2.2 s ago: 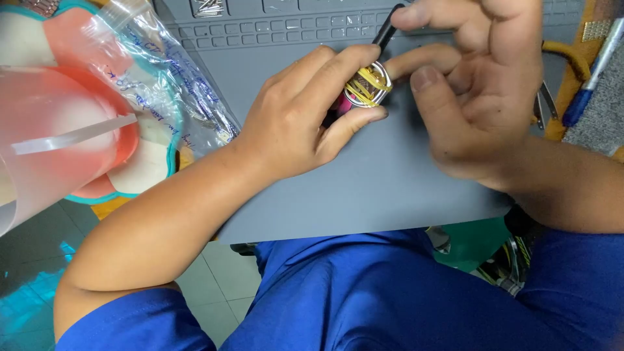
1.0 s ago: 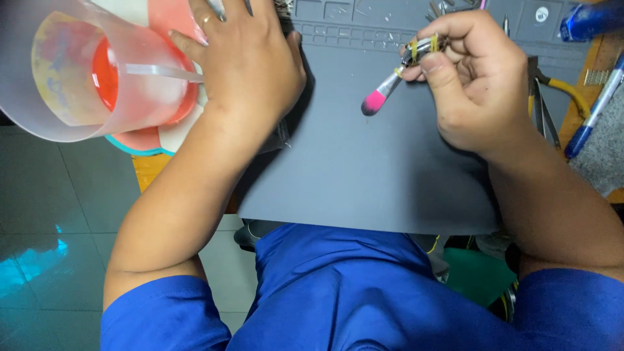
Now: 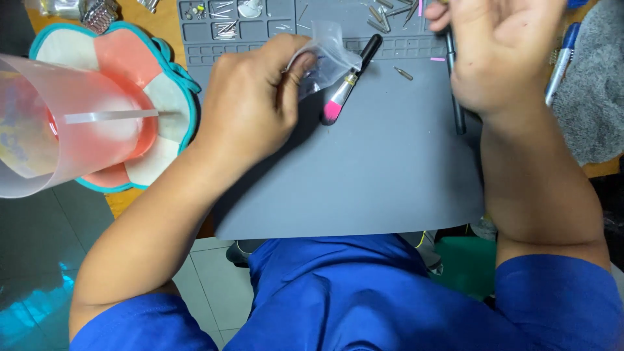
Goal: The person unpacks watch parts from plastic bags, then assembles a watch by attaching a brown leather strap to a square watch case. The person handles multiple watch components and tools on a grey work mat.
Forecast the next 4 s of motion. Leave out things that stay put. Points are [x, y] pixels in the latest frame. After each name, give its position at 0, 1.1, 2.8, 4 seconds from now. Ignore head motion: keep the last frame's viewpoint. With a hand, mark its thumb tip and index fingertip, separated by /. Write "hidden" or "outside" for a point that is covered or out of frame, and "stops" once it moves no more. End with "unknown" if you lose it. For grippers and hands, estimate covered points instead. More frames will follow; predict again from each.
small clear zip bag with blue writing: [324, 64] [307, 65] [319, 49] [333, 61]
left hand: [302, 59]/[312, 54] [334, 70]/[329, 70] [330, 84]/[308, 62] [333, 87]/[321, 76]
right hand: outside [350, 101]/[347, 70] unknown

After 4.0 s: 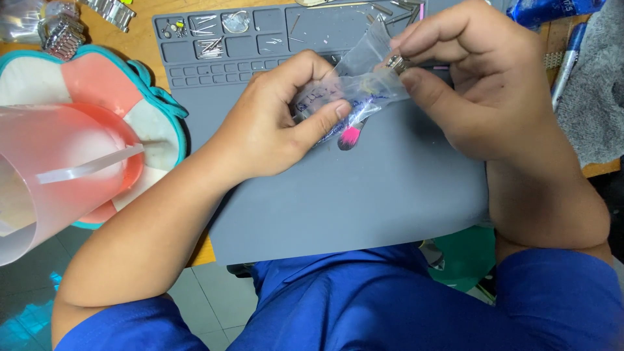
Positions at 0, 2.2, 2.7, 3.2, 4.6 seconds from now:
silver watch case wrapped in yellow rubber band: hidden [326, 151] hidden hidden [292, 159]
small clear zip bag with blue writing: [353, 93] [362, 115] [365, 119] [361, 118] [317, 132]
black and cream watch strap: outside outside outside outside [330, 90]
left hand: [344, 108]/[330, 97] [346, 118]/[342, 136] [351, 129]/[342, 138] [348, 124]/[333, 123] [323, 76]/[346, 45]

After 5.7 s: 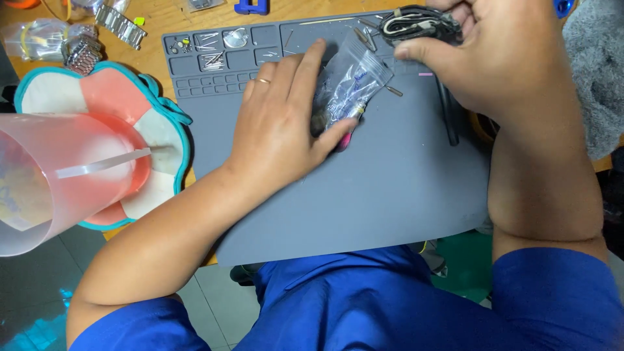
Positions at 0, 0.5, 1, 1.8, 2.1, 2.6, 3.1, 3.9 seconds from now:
small clear zip bag with blue writing: [348, 88] [344, 106] [344, 111] [333, 123] [340, 121] [342, 129] [348, 129] [348, 137]
black and cream watch strap: [419, 26] [425, 32] [419, 45] [382, 84] [371, 91] [342, 124] [310, 128] [293, 131]
left hand: [353, 121]/[324, 45] [338, 78]/[332, 83] [340, 101]/[350, 101] [347, 95]/[355, 87] [346, 104]/[354, 94] [346, 113]/[354, 100] [344, 113]/[355, 113] [339, 117]/[354, 115]
right hand: [400, 45]/[431, 13] [395, 50]/[426, 21] [401, 74]/[410, 40] [377, 90]/[388, 81] [375, 104]/[390, 88] [366, 129]/[379, 114] [363, 113]/[384, 119] [357, 168]/[339, 134]

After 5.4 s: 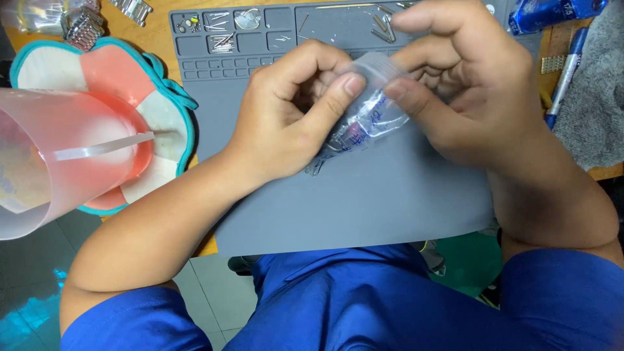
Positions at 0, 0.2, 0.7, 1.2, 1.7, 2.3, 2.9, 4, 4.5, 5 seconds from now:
small clear zip bag with blue writing: [363, 109] [359, 95] [355, 98] [354, 102] [357, 108] [368, 110] [381, 130] hidden hidden hidden
left hand: [355, 78]/[348, 85] [346, 68]/[341, 71] [346, 62]/[328, 76] [344, 62]/[327, 80] [354, 74]/[336, 89] [364, 102]/[360, 105] [377, 135]/[353, 145] [348, 129]/[379, 67] [357, 183]/[358, 172] [356, 155]/[362, 149]
right hand: [391, 86]/[401, 26] [397, 91]/[399, 86] [393, 106]/[390, 99] [391, 100]/[396, 99] [388, 95]/[391, 102] [393, 86]/[398, 92] [396, 93]/[398, 99] outside unknown

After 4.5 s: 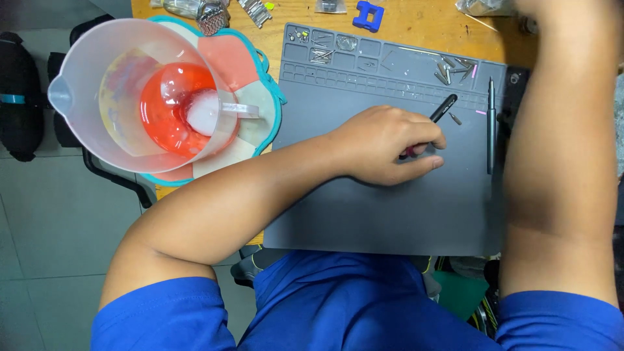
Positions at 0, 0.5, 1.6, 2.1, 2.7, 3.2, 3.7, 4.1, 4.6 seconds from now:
clear zip bag holding floral and square watches: hidden hidden hidden [559, 31] [442, 53] [459, 81] [453, 67] [457, 54] [455, 52]
black and red digital watch: hidden hidden hidden hidden [534, 33] [562, 58] [549, 50] [545, 39] [541, 38]
left hand: [439, 157]/[434, 152] [435, 137]/[439, 134] [431, 122]/[441, 120] [407, 65]/[402, 32] [382, 33]/[393, 34] [439, 114]/[433, 61] [426, 98]/[421, 58] [424, 83]/[418, 47] [423, 81]/[422, 44]

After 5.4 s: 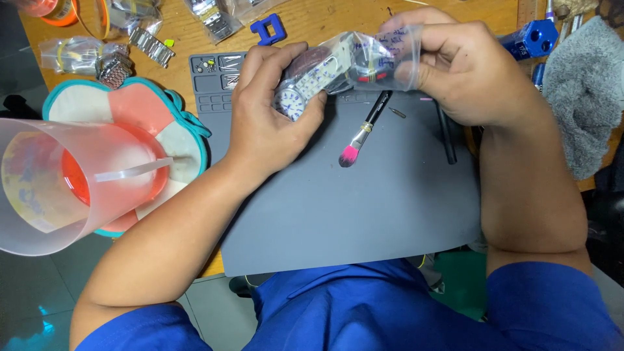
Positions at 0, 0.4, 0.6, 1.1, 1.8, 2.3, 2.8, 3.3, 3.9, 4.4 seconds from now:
clear zip bag holding floral and square watches: [346, 66] [337, 44] [307, 28] [355, 37] [357, 50] [340, 48] [337, 71] [356, 62] [360, 63] [353, 49]
black and red digital watch: [372, 66] [435, 6] [400, 47] [349, 108] stops
left hand: [317, 94]/[304, 48] [301, 82]/[283, 38] [289, 67]/[258, 24] [312, 82]/[283, 27] [280, 87]/[287, 31] [274, 64]/[254, 28] [261, 51]/[257, 18] [327, 2]/[327, 42] [325, 13]/[306, 29] outside/[244, 47]
right hand: [398, 69]/[383, 59] [457, 3]/outside outside [374, 105]/[367, 79] [440, 24]/outside [428, 20]/[405, 4] [395, 41]/[379, 35] [400, 34]/[391, 48] [405, 33]/[393, 44] [420, 40]/[387, 23]

